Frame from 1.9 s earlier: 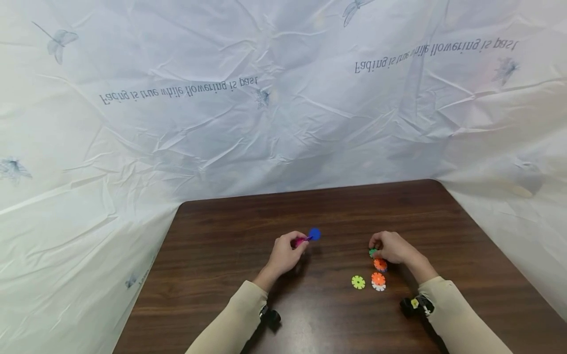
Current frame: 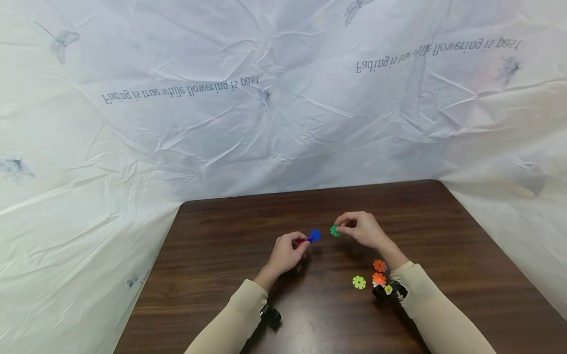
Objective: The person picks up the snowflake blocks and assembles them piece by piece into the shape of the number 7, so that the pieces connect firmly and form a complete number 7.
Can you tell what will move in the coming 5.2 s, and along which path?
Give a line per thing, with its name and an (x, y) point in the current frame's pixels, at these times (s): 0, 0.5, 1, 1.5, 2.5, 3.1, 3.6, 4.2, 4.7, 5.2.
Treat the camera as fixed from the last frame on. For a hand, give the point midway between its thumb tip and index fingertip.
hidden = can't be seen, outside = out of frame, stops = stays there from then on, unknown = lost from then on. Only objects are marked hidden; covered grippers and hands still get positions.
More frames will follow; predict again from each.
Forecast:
green snowflake block: (336, 231) (329, 230) (324, 231) stops
right hand: (338, 230) (333, 229) (328, 229) (326, 230) (325, 231) (327, 232) (338, 235) (349, 252) (352, 261) (353, 268)

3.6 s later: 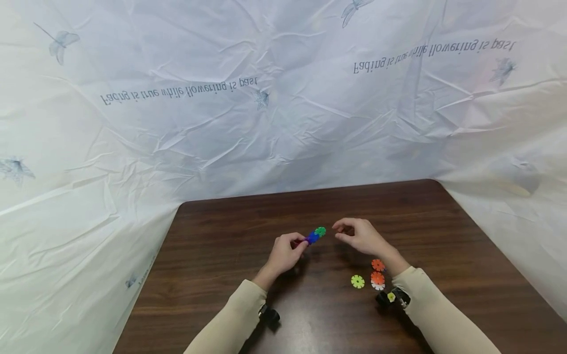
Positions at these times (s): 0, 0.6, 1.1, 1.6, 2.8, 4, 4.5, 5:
yellow snowflake block: (357, 281) (357, 281) (357, 281) (357, 281) (357, 281) (350, 262) (342, 238) (331, 230)
right hand: (337, 235) (347, 251) (350, 261) (352, 267) (355, 285) (350, 261) (344, 238) (334, 228)

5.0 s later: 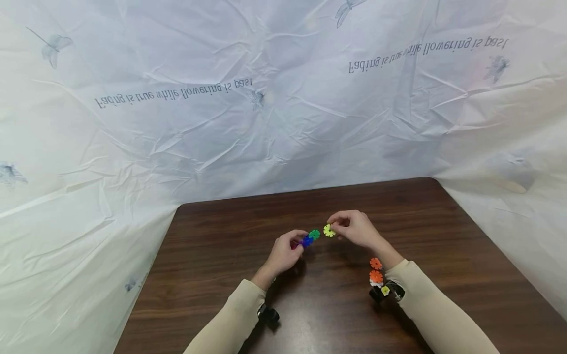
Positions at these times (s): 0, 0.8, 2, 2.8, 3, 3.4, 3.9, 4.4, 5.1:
multicolored snowflake block chain: (299, 244) (298, 245) (299, 247) (300, 248) (298, 243) (296, 257) (296, 259) (302, 261) (304, 262)
green snowflake block: (315, 235) (313, 235) (311, 238) (305, 235) (301, 232) (303, 232) (302, 234) stops
yellow snowflake block: (329, 230) (321, 229) (318, 233) (310, 227) (304, 224) (306, 225) (304, 226) (297, 226) (298, 227)
left hand: (308, 243) (307, 243) (307, 245) (305, 245) (307, 240) (304, 236) (304, 239) (302, 241) (302, 232)
right hand: (332, 228) (324, 227) (325, 227) (347, 227) (353, 227) (358, 232) (367, 246) (370, 258) (376, 265)

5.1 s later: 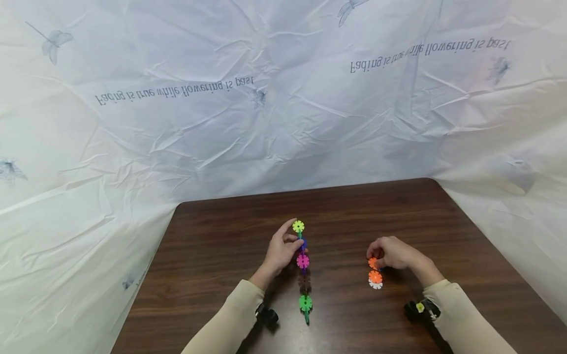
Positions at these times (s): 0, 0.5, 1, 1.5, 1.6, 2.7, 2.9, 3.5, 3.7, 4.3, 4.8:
orange snowflake block: (374, 263) (374, 262) (373, 259) (356, 246) (353, 244) (330, 233) (324, 231) (315, 229) stops
right hand: (375, 265) (377, 263) (375, 256) (359, 244) (356, 242) (333, 232) (327, 230) (319, 229) stops

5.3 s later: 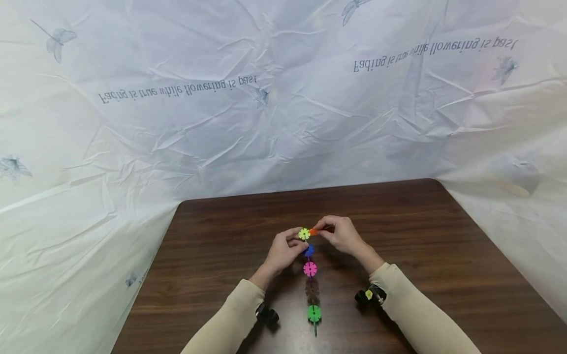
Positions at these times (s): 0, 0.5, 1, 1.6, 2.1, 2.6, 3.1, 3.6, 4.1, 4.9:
right hand: (318, 233) (318, 234) (319, 236) (325, 233) (345, 237) (356, 247) (366, 252) (372, 258) (376, 266) (381, 269)

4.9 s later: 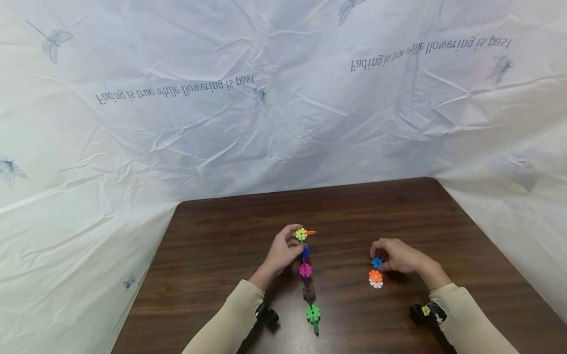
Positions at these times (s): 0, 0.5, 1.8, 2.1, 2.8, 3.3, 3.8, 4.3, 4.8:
light blue snowflake block: (377, 263) (376, 262) (337, 238) (330, 235) (323, 232) stops
right hand: (380, 267) (378, 265) (340, 237) (333, 233) (327, 232) stops

